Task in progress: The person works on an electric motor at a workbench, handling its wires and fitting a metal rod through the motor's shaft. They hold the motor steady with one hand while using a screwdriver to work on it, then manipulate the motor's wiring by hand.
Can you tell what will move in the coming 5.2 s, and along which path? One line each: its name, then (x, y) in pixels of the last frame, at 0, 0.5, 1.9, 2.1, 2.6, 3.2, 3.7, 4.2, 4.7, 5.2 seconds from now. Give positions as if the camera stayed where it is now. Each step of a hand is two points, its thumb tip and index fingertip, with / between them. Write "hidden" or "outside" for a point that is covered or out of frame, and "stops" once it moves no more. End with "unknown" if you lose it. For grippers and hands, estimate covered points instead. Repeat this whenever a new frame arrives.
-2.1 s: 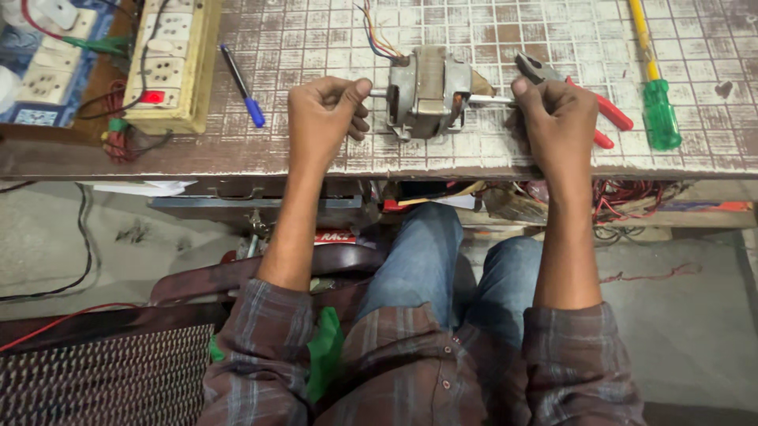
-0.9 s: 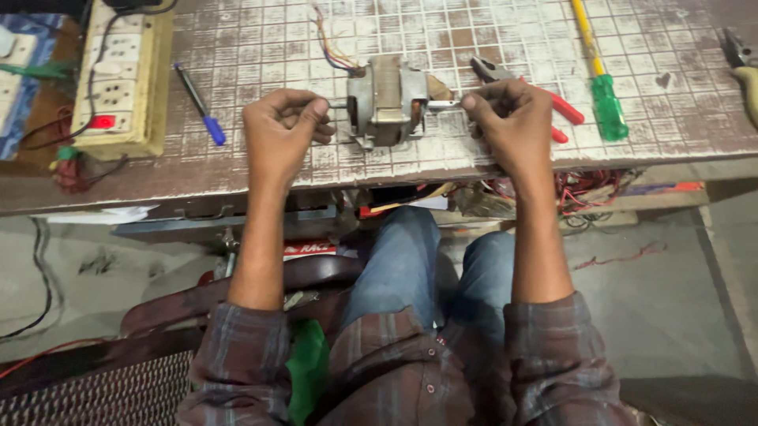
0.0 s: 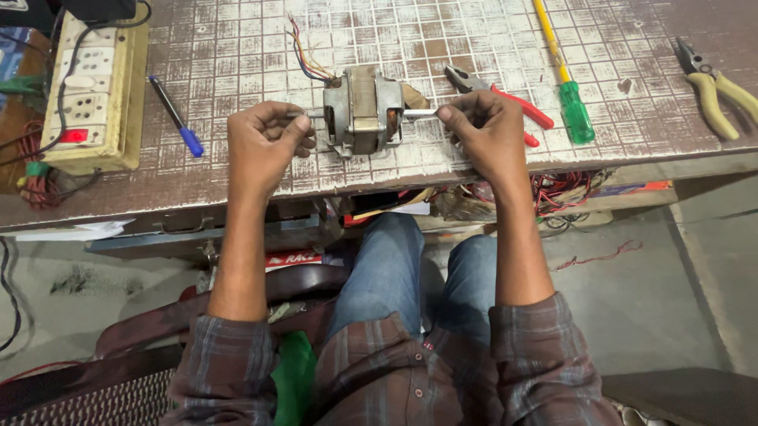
left hand: (309, 111)/(309, 110) (302, 100)/(307, 119) (304, 97)/(303, 122) (307, 99)/(307, 114) (305, 96)/(305, 122) (303, 103)/(306, 113) (307, 107)/(308, 112) (303, 97)/(306, 120) (309, 100)/(307, 117) (311, 106)/(309, 112)
right hand: (439, 109)/(446, 111) (445, 103)/(451, 125) (445, 104)/(449, 120) (442, 112)/(447, 120) (455, 93)/(458, 127) (449, 107)/(456, 118) (445, 111)/(447, 114) (445, 105)/(450, 125) (450, 101)/(453, 115) (442, 109)/(449, 115)

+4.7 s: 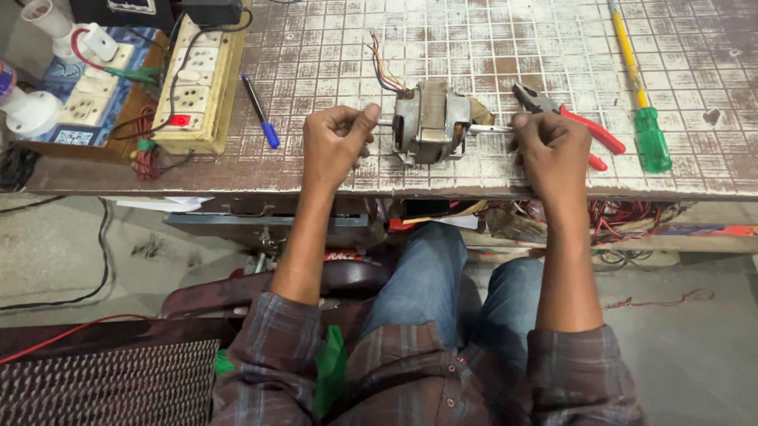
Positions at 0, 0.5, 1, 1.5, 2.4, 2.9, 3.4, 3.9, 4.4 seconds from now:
grey electric motor: (432, 121) (432, 122) (433, 122) (435, 122) (430, 122) (434, 123) (433, 128) (431, 128) (425, 136)
red-handled pliers: (563, 112) (563, 112) (563, 112) (563, 112) (560, 119) (565, 161) (534, 150) (519, 154) (514, 195)
left hand: (379, 107)/(374, 123) (380, 113)/(376, 119) (377, 111)/(375, 120) (378, 104)/(371, 125) (425, 175)/(399, 71) (420, 175)/(402, 83) (415, 178)/(407, 97) (415, 179)/(402, 99) (412, 163)/(395, 107)
right hand: (515, 119)/(517, 134) (507, 126)/(513, 133) (513, 121)/(514, 143) (521, 119)/(522, 147) (564, 161)/(588, 134) (558, 192)/(531, 170) (513, 181)/(548, 131) (489, 195)/(542, 132) (490, 242)/(527, 173)

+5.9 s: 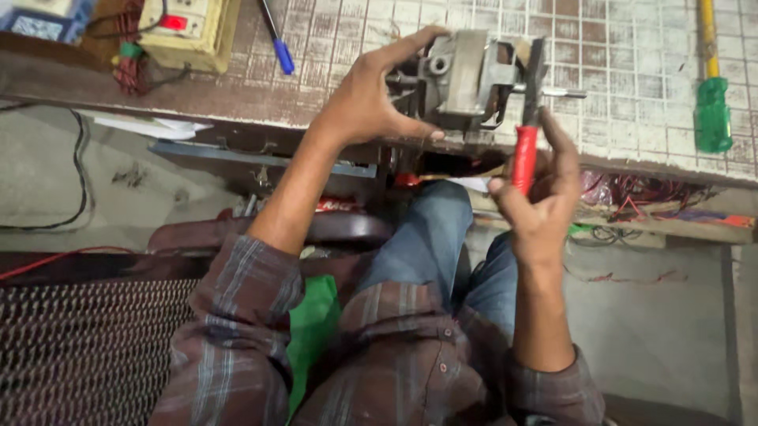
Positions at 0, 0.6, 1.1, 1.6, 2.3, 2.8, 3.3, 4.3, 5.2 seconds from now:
grey electric motor: (468, 80) (465, 56) (476, 67) (480, 73) (477, 90) (478, 92) (464, 77) (466, 62) (474, 51)
red-handled pliers: (528, 130) (528, 154) (541, 152) (522, 173) (533, 156) (553, 150) (618, 94) (611, 84) (611, 84)
yellow screwdriver with green handle: (709, 47) (709, 47) (709, 47) (709, 47) (709, 47) (709, 47) (709, 47) (703, 178) (540, 223)
left hand: (434, 138)/(444, 30) (452, 134)/outside (450, 127)/outside (440, 115)/outside (438, 148)/(444, 50) (438, 148)/(444, 51) (431, 113)/(421, 35) (439, 42)/outside (489, 99)/(457, 8)
right hand: (492, 180)/(550, 115) (496, 203)/(545, 138) (511, 201)/(561, 136) (505, 203)/(553, 156) (534, 185)/(560, 144) (544, 181)/(579, 134) (594, 136)/(635, 95) (618, 267)/(652, 254) (570, 308)/(583, 295)

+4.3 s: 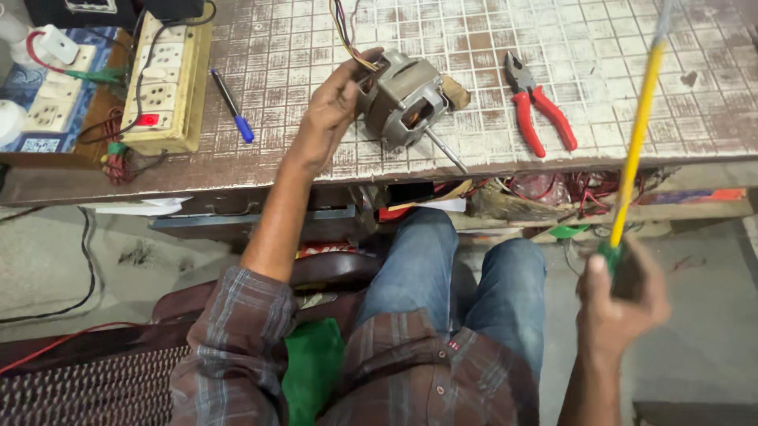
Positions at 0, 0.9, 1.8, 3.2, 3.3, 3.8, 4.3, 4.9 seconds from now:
yellow screwdriver with green handle: (634, 160) (498, 229) (500, 225) (510, 225) (514, 226) (527, 232) (525, 238) (523, 222)
left hand: (371, 90)/(375, 41) (430, 127)/(383, 59) (430, 126)/(384, 61) (430, 127)/(384, 60) (430, 127)/(383, 61) (430, 128)/(388, 58) (432, 131)/(391, 59) (430, 130)/(389, 65)
right hand: (595, 258)/(625, 240) (561, 308)/(570, 293) (568, 307)/(578, 292) (583, 320)/(609, 304) (587, 324)/(616, 311) (609, 336)/(630, 328) (604, 337)/(609, 314) (601, 319)/(626, 296)

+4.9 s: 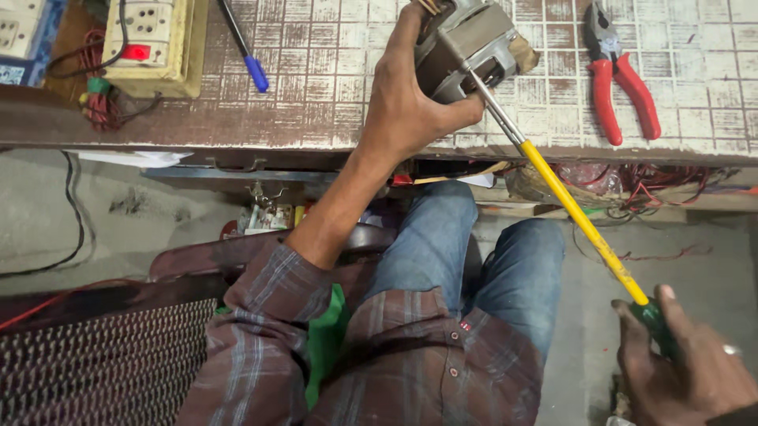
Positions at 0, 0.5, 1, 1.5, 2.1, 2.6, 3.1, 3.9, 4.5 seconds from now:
grey electric motor: (465, 51) (460, 47) (444, 52) stops
yellow screwdriver with green handle: (584, 222) (553, 220) (555, 223) (550, 215) (556, 223) (550, 216) (553, 221) (552, 219) (542, 221)
left hand: (479, 97)/(442, 7) (474, 95)/outside (445, 108)/outside (446, 108)/outside (452, 105)/(423, 1) (454, 103)/outside (456, 107)/(420, 5) stops
right hand: (629, 321)/(663, 301) (604, 320)/(608, 295) (590, 317)/(612, 309) (588, 315)/(611, 304) (582, 325)/(615, 313) (592, 316)/(588, 293) (587, 319)/(617, 306) (582, 320)/(615, 303) (597, 329)/(592, 301)

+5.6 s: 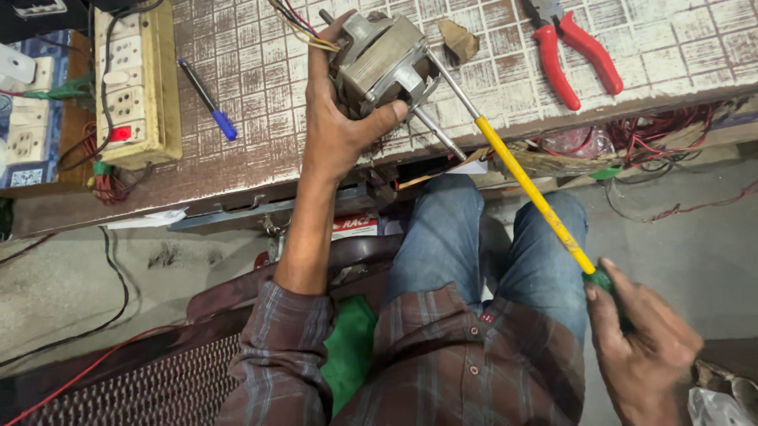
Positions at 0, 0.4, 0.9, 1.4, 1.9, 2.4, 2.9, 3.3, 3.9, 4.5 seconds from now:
yellow screwdriver with green handle: (535, 195) (543, 192) (541, 197) (536, 201) (533, 202) (530, 202) (532, 201) (546, 200) (550, 188) (556, 190)
right hand: (593, 285)/(609, 262) (596, 283)/(634, 268) (596, 290)/(624, 280) (594, 291)/(615, 279) (595, 296)/(606, 281) (594, 294)/(603, 279) (596, 294)/(606, 277) (618, 299)/(630, 283) (631, 282)/(636, 271) (614, 280)/(644, 264)

